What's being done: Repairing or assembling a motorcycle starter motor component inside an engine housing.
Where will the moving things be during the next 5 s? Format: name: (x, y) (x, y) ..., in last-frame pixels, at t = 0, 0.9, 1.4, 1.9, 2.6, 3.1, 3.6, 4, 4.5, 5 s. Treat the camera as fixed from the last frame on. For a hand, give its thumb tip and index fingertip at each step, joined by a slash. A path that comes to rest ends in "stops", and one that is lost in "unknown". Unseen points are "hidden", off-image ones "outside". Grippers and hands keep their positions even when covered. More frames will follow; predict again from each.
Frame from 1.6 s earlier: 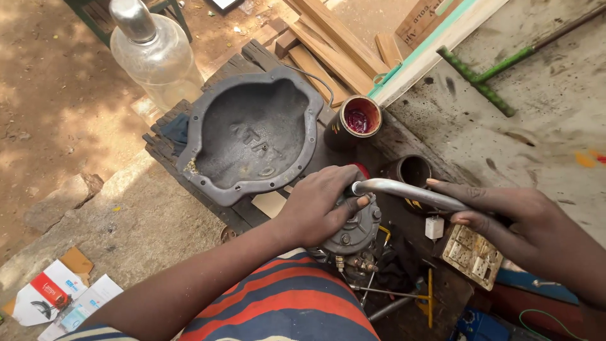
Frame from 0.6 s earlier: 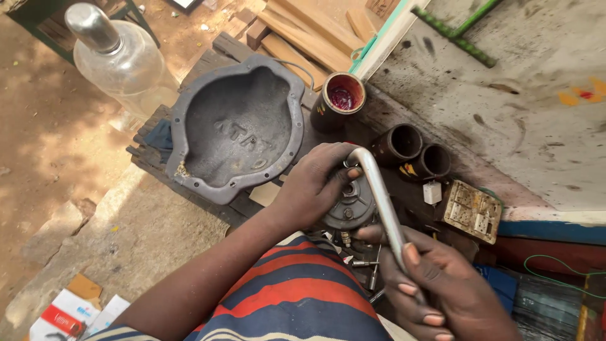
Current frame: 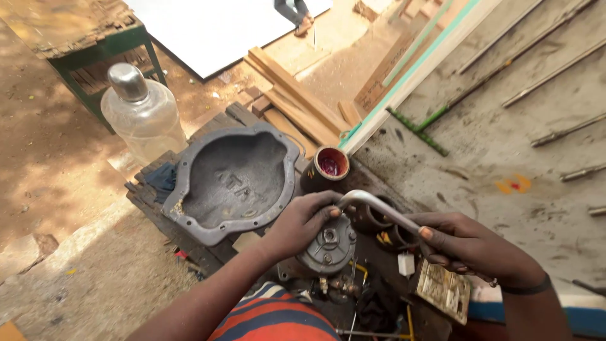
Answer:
L-shaped steel socket wrench: (401, 221) (407, 230) (397, 230) (393, 235) (374, 240) (371, 249) (368, 251) (402, 248) (394, 171) (384, 170)
left hand: (339, 211)/(344, 200) (368, 195)/(361, 215) (367, 189)/(354, 212) (360, 186)/(350, 211) (358, 180)/(353, 214) (356, 176)/(353, 206) (362, 181)/(357, 212) (372, 168)/(365, 198) (357, 172)/(352, 198) (362, 181)/(349, 212)
right hand: (422, 230)/(398, 223) (438, 244)/(416, 238) (430, 252)/(419, 241) (427, 255)/(416, 241) (408, 293)/(402, 279) unknown

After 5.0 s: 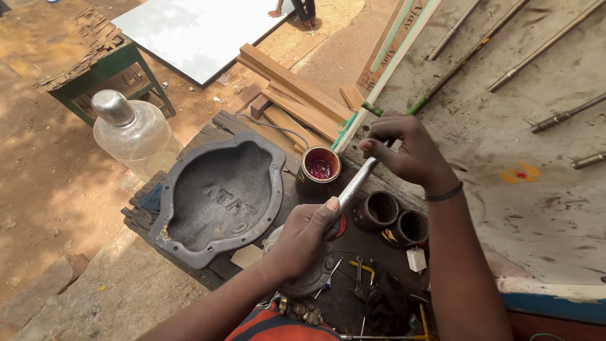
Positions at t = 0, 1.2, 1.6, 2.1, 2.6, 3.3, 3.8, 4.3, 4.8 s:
L-shaped steel socket wrench: (357, 182) (374, 245) (370, 216) (347, 176) (338, 173) (346, 172) (366, 186) (375, 248) (372, 201)
left hand: (329, 200)/(319, 234) (333, 203)/(317, 237) (328, 187)/(326, 225) (324, 197)/(314, 235) (322, 195)/(315, 232) (329, 197)/(318, 230) (335, 197)/(323, 232) (336, 192)/(321, 223) (330, 194)/(319, 229)
right hand: (360, 152)/(372, 152) (395, 258)/(416, 252) (407, 213)/(418, 223) (343, 130)/(354, 140) (330, 132)/(340, 142) (360, 113)/(359, 140) (397, 137)/(393, 158) (406, 272)/(418, 286) (395, 164)/(402, 177)

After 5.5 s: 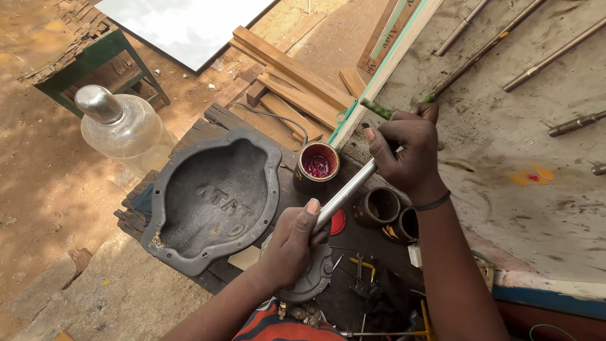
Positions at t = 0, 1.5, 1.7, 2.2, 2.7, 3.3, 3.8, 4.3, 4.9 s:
L-shaped steel socket wrench: (350, 188) (350, 191) (352, 195) (370, 225) (372, 260) (359, 193) (328, 182) (332, 176) (332, 178)
left hand: (311, 201)/(309, 241) (328, 213)/(317, 256) (326, 217)/(315, 256) (327, 215)/(317, 254) (325, 210)/(319, 247) (329, 214)/(315, 244) (320, 216)/(309, 250) (322, 208)/(313, 250) (320, 207)/(319, 246)
right hand: (369, 131)/(379, 150) (346, 127)/(356, 148) (353, 129)/(363, 154) (405, 182)/(414, 209) (419, 267)/(425, 289) (369, 136)/(389, 160) (299, 117)/(323, 133) (308, 118)/(332, 132) (310, 120)/(334, 132)

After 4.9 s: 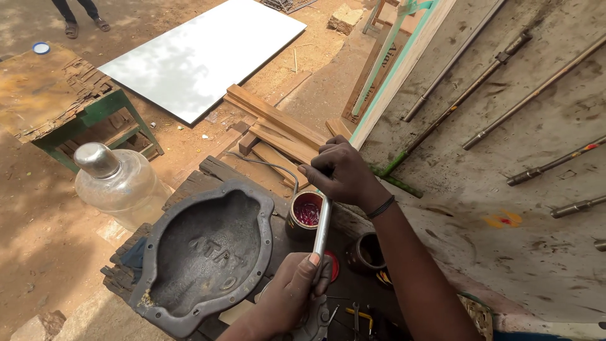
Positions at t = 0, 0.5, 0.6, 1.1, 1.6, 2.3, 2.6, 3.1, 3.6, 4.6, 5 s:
L-shaped steel socket wrench: (324, 223) (332, 227) (334, 228) (343, 228) (353, 236) (365, 281) (372, 276) (356, 287) (328, 267) (330, 275) (334, 284)
left hand: (315, 251)/(315, 291) (318, 256)/(312, 291) (325, 257)/(312, 289) (333, 256)/(315, 288) (335, 260)/(305, 292) (334, 261)/(321, 289) (342, 251)/(324, 280) (319, 281)/(307, 313) (281, 276)/(278, 309) (291, 294)/(291, 313) (294, 308)/(287, 320)
right hand: (302, 170)/(323, 180) (323, 165)/(332, 185) (326, 166)/(336, 187) (343, 168)/(357, 192) (364, 179)/(376, 208) (396, 255)/(402, 269) (402, 263)/(413, 277) (374, 244)/(392, 265) (338, 231)/(364, 242) (350, 240)/(364, 249) (356, 246)/(371, 258)

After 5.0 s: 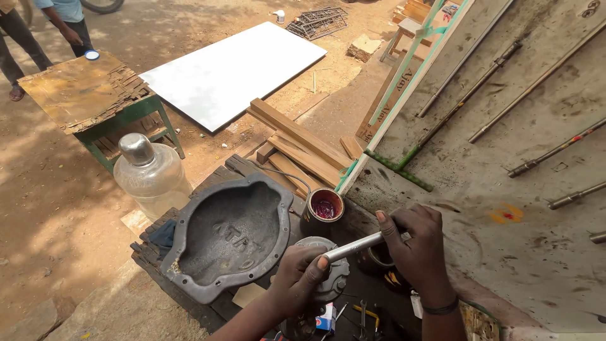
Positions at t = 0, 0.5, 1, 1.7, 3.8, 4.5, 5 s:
L-shaped steel socket wrench: (358, 245) (352, 249) (337, 243) (338, 244) (355, 298) (355, 257) (366, 273)
round grey metal motor assembly: (318, 273) (313, 276) (311, 280) (306, 267) stops
left hand: (325, 257)/(315, 275) (327, 237)/(340, 246) (324, 232)/(327, 250) (343, 282)/(333, 269) (327, 255)/(317, 274) (333, 273)/(320, 282) (331, 261)/(319, 278)
right hand: (379, 215)/(390, 229) (379, 217)/(388, 226) (361, 204)/(369, 209) (345, 198)/(353, 205) (398, 320)/(389, 300) (388, 259)/(377, 242) (406, 284)/(395, 260)

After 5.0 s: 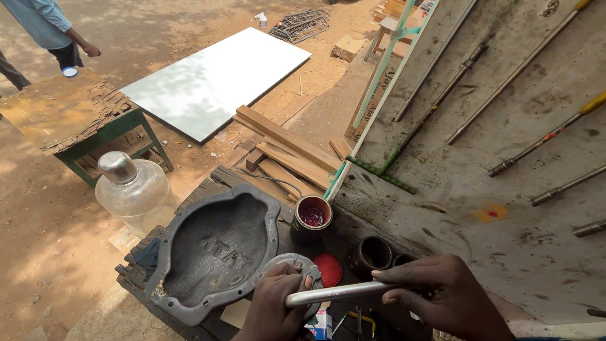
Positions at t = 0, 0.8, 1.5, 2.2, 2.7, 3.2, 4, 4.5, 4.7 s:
L-shaped steel socket wrench: (348, 290) (349, 298) (301, 330) (379, 264) (384, 274) (352, 277) (349, 281) (349, 294) (352, 301)
round grey metal motor assembly: (292, 286) (290, 277) (288, 285) (289, 283) (290, 286) (292, 281) (282, 273) stops
left hand: (313, 280)/(301, 298) (300, 270)/(292, 290) (299, 277)/(287, 296) (333, 262)/(332, 264) (342, 272)/(340, 268) (297, 287)/(299, 287) (293, 267)/(293, 280) (289, 268)/(288, 290) (289, 269)/(290, 291)
right hand: (390, 299)/(378, 274) (393, 318)/(375, 284) (390, 326)/(370, 314) (442, 242)/(433, 249) (447, 257)/(429, 260) (403, 254)/(400, 234) (388, 265)/(382, 249) (401, 271)/(404, 284) (409, 282)/(411, 295)

